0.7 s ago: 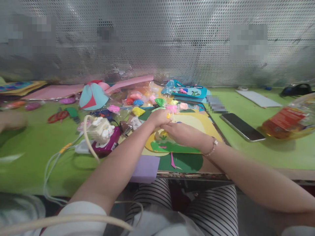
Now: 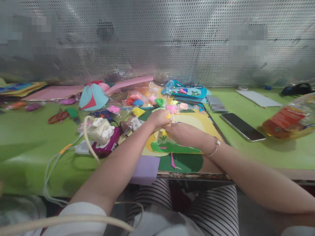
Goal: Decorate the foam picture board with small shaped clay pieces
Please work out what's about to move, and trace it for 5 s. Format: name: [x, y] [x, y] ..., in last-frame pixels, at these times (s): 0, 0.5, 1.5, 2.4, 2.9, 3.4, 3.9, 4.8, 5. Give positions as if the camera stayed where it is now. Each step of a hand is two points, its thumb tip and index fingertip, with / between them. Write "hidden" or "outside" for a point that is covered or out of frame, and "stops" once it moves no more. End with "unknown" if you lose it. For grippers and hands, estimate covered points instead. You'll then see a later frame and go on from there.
right hand: [173, 133]/[168, 133] [174, 133]/[170, 135] [173, 133]/[170, 133] [173, 134]/[170, 134] [173, 135]/[172, 137] [173, 134]/[170, 135] [174, 133]/[173, 137] [176, 115]/[174, 117] [177, 115]/[176, 118]

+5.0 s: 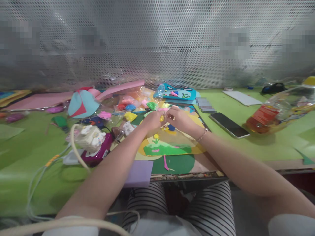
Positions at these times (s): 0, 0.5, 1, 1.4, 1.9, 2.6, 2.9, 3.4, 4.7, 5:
yellow clay lump: [162, 119] [162, 119] [161, 117] [160, 116] [157, 113] stops
left hand: [167, 121]/[166, 117] [165, 122]/[164, 119] [167, 118]/[167, 113] [164, 117]/[162, 114] [161, 115]/[158, 113] [163, 118]/[160, 113] stops
right hand: [168, 117]/[167, 120] [169, 118]/[169, 123] [170, 114]/[169, 117] [170, 114]/[170, 118] [165, 115]/[173, 121] [161, 123]/[160, 125] [159, 124]/[171, 129] [161, 132]/[156, 132] [158, 131]/[152, 132] [157, 131]/[154, 133]

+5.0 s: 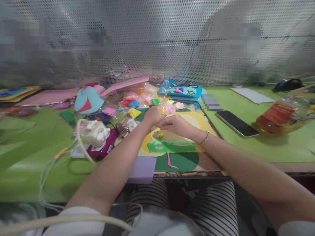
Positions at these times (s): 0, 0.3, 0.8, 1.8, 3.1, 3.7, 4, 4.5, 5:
left hand: [166, 115]/[165, 109] [166, 114]/[164, 111] [165, 112]/[163, 110] [166, 113]/[164, 110] [165, 114]/[163, 111] [166, 113]/[164, 109] [171, 116]/[170, 113] stops
right hand: [161, 128]/[158, 130] [160, 127]/[158, 129] [160, 129]/[157, 131] [164, 132]/[161, 134] [163, 132]/[159, 132] [174, 113]/[168, 114] [170, 114]/[168, 117] [173, 111]/[172, 115] [177, 108]/[177, 111]

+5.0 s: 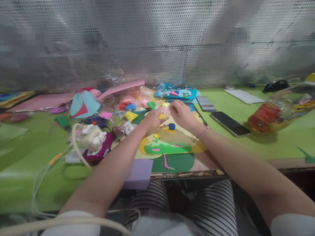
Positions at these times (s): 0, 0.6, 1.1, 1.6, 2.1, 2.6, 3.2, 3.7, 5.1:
right hand: [172, 111]/[172, 113] [159, 123]/[159, 128] [158, 127]/[154, 128] [160, 131]/[157, 134] [158, 134]/[155, 135] [156, 134]/[152, 134] [154, 134]/[151, 135] [154, 134]/[151, 138] [157, 138]/[151, 140]

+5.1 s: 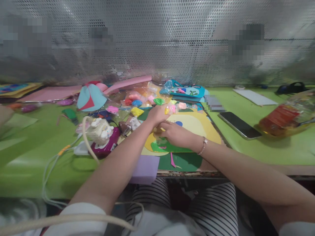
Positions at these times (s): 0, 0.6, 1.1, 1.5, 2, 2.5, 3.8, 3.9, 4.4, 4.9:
left hand: [169, 114]/[168, 108] [169, 113]/[168, 108] [171, 114]/[170, 110] [174, 115]/[173, 111] [174, 115]/[173, 111] [165, 111]/[164, 108] [168, 112]/[165, 110] [168, 112]/[165, 110] [167, 112]/[165, 110] [168, 112]/[166, 108]
right hand: [163, 135]/[156, 137] [163, 135]/[160, 136] [176, 111]/[170, 112] [176, 113]/[175, 112] [177, 112]/[174, 112] [179, 105]/[176, 107] [165, 123]/[165, 123] [165, 123]/[162, 122] [163, 126]/[160, 125] [162, 129]/[157, 131]

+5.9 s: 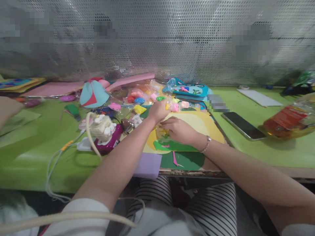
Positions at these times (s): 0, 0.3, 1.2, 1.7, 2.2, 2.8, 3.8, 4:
right hand: [171, 130]/[159, 131] [169, 131]/[158, 133] [165, 133]/[160, 133] [167, 132]/[158, 133] [167, 132]/[159, 133] [166, 133]/[160, 136] [173, 124]/[163, 128] [183, 109]/[175, 110]

